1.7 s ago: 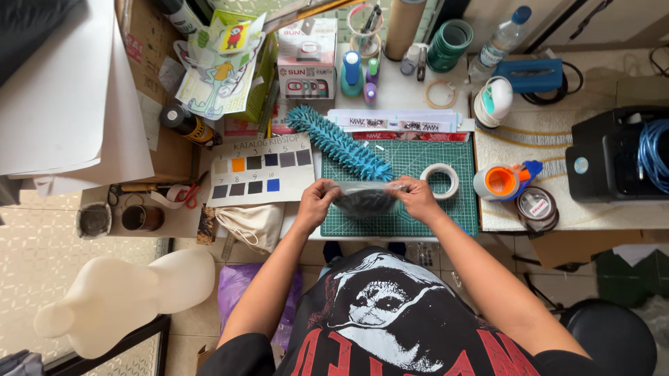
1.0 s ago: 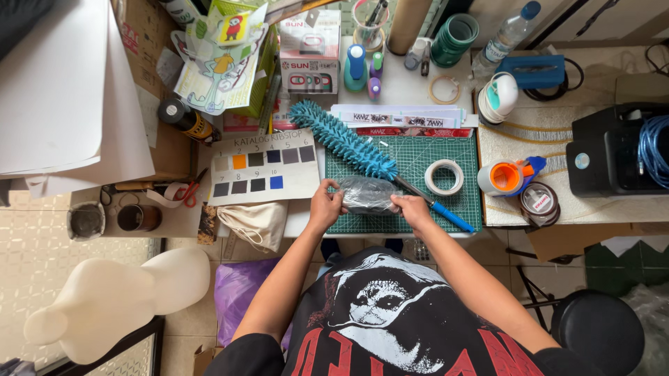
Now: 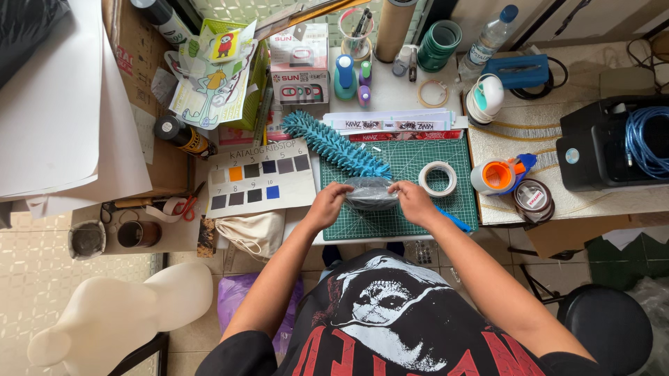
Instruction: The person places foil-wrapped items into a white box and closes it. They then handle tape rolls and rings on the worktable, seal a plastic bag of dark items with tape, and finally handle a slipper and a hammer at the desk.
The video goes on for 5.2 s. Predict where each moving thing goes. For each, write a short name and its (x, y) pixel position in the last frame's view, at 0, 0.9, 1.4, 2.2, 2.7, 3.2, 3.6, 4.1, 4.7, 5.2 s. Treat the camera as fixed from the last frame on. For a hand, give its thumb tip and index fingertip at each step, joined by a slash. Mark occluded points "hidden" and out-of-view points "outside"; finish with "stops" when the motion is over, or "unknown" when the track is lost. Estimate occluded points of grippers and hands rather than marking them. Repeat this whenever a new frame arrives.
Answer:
clear plastic bag of dark items: (370, 194) (376, 187) (381, 183) (484, 179) stops
orange and blue tape dispenser: (501, 175) (501, 175) (501, 175) (499, 177) (482, 183) (483, 217) (481, 223) (477, 226) (491, 236) (494, 221)
left hand: (347, 196)/(353, 189) (353, 189)/(341, 198) (351, 182)/(343, 186) (326, 177)/(321, 173) (417, 182)/(409, 167) (469, 222)/(469, 189) (444, 192)/(438, 192) (428, 203)/(424, 203) (424, 198)/(433, 187) (439, 194)/(432, 187)
right hand: (396, 191)/(390, 190) (386, 188)/(397, 192) (394, 180)/(396, 179) (491, 177)/(482, 195) (477, 189)/(470, 186) (466, 222)/(453, 217) (484, 217)/(443, 208) (445, 204)/(410, 206) (450, 221)/(426, 220) (466, 196)/(440, 196)

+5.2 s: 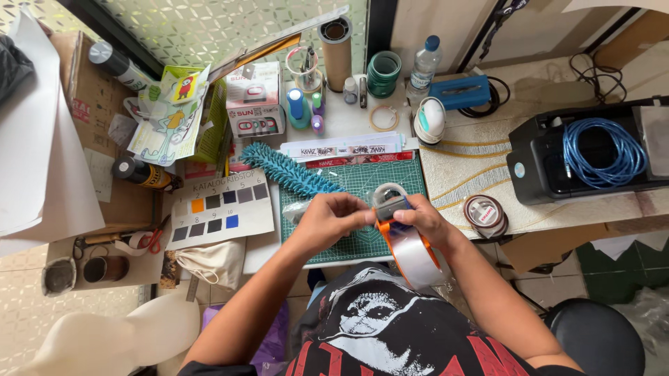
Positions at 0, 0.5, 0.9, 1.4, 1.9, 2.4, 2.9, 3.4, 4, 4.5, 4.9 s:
clear plastic bag of dark items: (296, 212) (296, 212) (296, 212) (296, 212) (296, 212) (296, 212) (296, 212) (296, 212) (318, 209) (315, 216) (325, 215)
orange and blue tape dispenser: (407, 243) (405, 239) (409, 251) (403, 249) (405, 222) (404, 231) (401, 222) (445, 188) (444, 182) stops
left hand: (369, 218)/(368, 211) (365, 188)/(370, 199) (392, 205)/(388, 211) (389, 205)/(387, 214) (392, 201)/(392, 208) (366, 180)/(381, 195) (396, 199)/(394, 212) (383, 210)/(384, 217) (308, 205)/(295, 196) (308, 210)/(316, 202) (320, 244)/(321, 236)
right hand: (398, 218)/(380, 219) (401, 214)/(374, 207) (407, 233)/(382, 227) (389, 247)/(393, 218) (382, 232)/(409, 203) (382, 237)/(399, 210) (385, 235)/(407, 207) (423, 200)/(460, 177) (376, 196)/(388, 173) (324, 237)/(323, 231) (325, 244)/(327, 237)

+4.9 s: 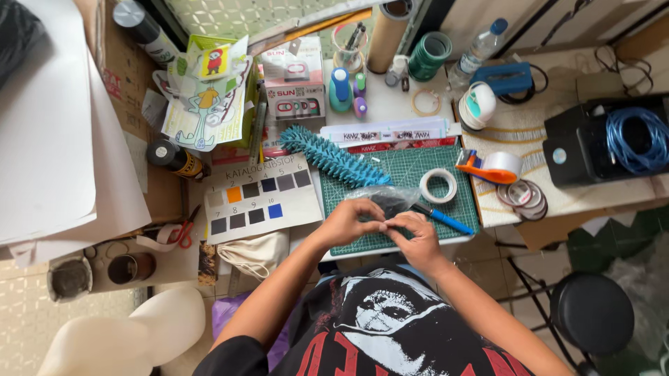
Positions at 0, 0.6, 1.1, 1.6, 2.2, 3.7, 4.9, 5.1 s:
left hand: (384, 231)/(382, 223) (351, 230)/(346, 219) (329, 237)/(324, 247) (352, 217)/(328, 194) (343, 205)/(334, 205) (353, 215)/(349, 201) (355, 207)/(356, 199) (356, 209)/(356, 203)
right hand: (385, 231)/(386, 224) (363, 235)/(362, 229) (383, 223)/(380, 212) (397, 211)/(406, 180) (393, 197)/(390, 197) (394, 211)/(397, 207) (399, 199)/(392, 201) (392, 217)/(393, 208)

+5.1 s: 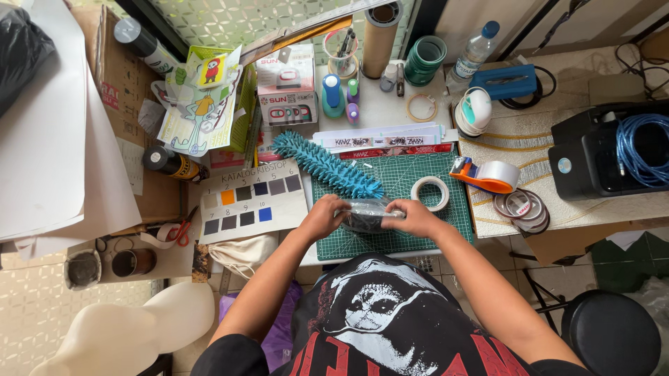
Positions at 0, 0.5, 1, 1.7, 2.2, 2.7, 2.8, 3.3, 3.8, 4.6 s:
left hand: (348, 215)/(349, 209) (347, 212)/(346, 212) (351, 209)/(347, 211) (350, 209)/(348, 209) (360, 212)/(355, 211) (335, 202)/(326, 204) (311, 216)/(307, 221) (322, 257)/(322, 267) (320, 250)/(323, 250) (320, 241)/(316, 241)
right hand: (386, 224)/(388, 215) (387, 212)/(389, 212) (381, 212)/(379, 201) (372, 207)/(373, 206) (370, 211)/(373, 211) (370, 209)/(374, 206) (370, 210)/(376, 209) (374, 211)/(379, 209) (377, 212)/(382, 209) (379, 206)/(384, 202)

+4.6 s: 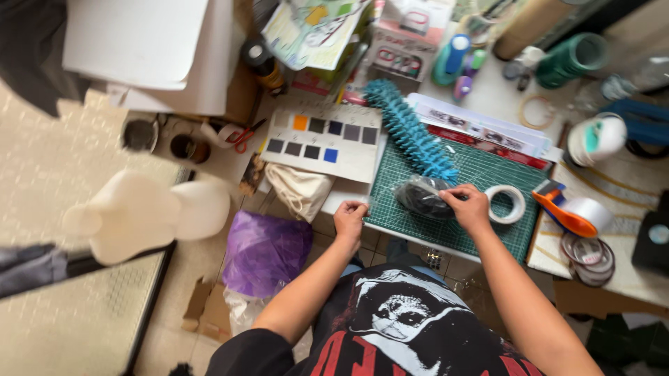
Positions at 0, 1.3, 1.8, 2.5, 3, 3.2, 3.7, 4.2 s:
clear plastic bag of dark items: (423, 197) (421, 202) (419, 198) (428, 195) (426, 195) (428, 192) (410, 143) (423, 165)
white and pink SUN box: (406, 44) (406, 44) (406, 44) (406, 44) (406, 44) (406, 44) (406, 44) (411, 31)
left hand: (368, 202)/(364, 201) (425, 201)/(438, 185) (432, 194)/(434, 176) (408, 209)/(432, 183) (405, 204)/(425, 175) (407, 203)/(421, 171) (400, 149)/(385, 109) (413, 39)/(409, 51)
right hand: (441, 194)/(446, 192) (440, 186)/(431, 190) (433, 192)/(437, 193) (425, 212)/(443, 186) (425, 217)/(443, 184) (429, 209)/(452, 178) (422, 151)/(430, 128) (448, 171)/(438, 154)

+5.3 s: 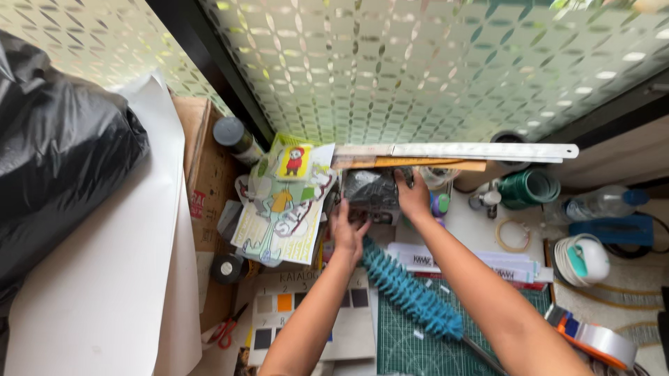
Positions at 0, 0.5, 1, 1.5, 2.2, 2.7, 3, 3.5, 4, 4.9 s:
color swatch card: (303, 313) (303, 313) (303, 313) (303, 313) (303, 313) (303, 313) (303, 313) (308, 309) (401, 351) outside
left hand: (340, 201)/(348, 198) (339, 197)/(351, 188) (374, 195)/(343, 180) (372, 187)/(341, 169) (361, 198)/(339, 171) (379, 203)/(375, 200) (369, 225)/(361, 208) (335, 322)/(335, 322) outside/(367, 360) outside
right hand: (394, 168)/(403, 165) (405, 182)/(402, 183) (409, 181)/(380, 179) (410, 176)/(384, 169) (416, 170)/(384, 170) (442, 282)/(430, 279) (438, 337)/(462, 312) (406, 355)/(406, 329) (464, 327)/(427, 328) outside

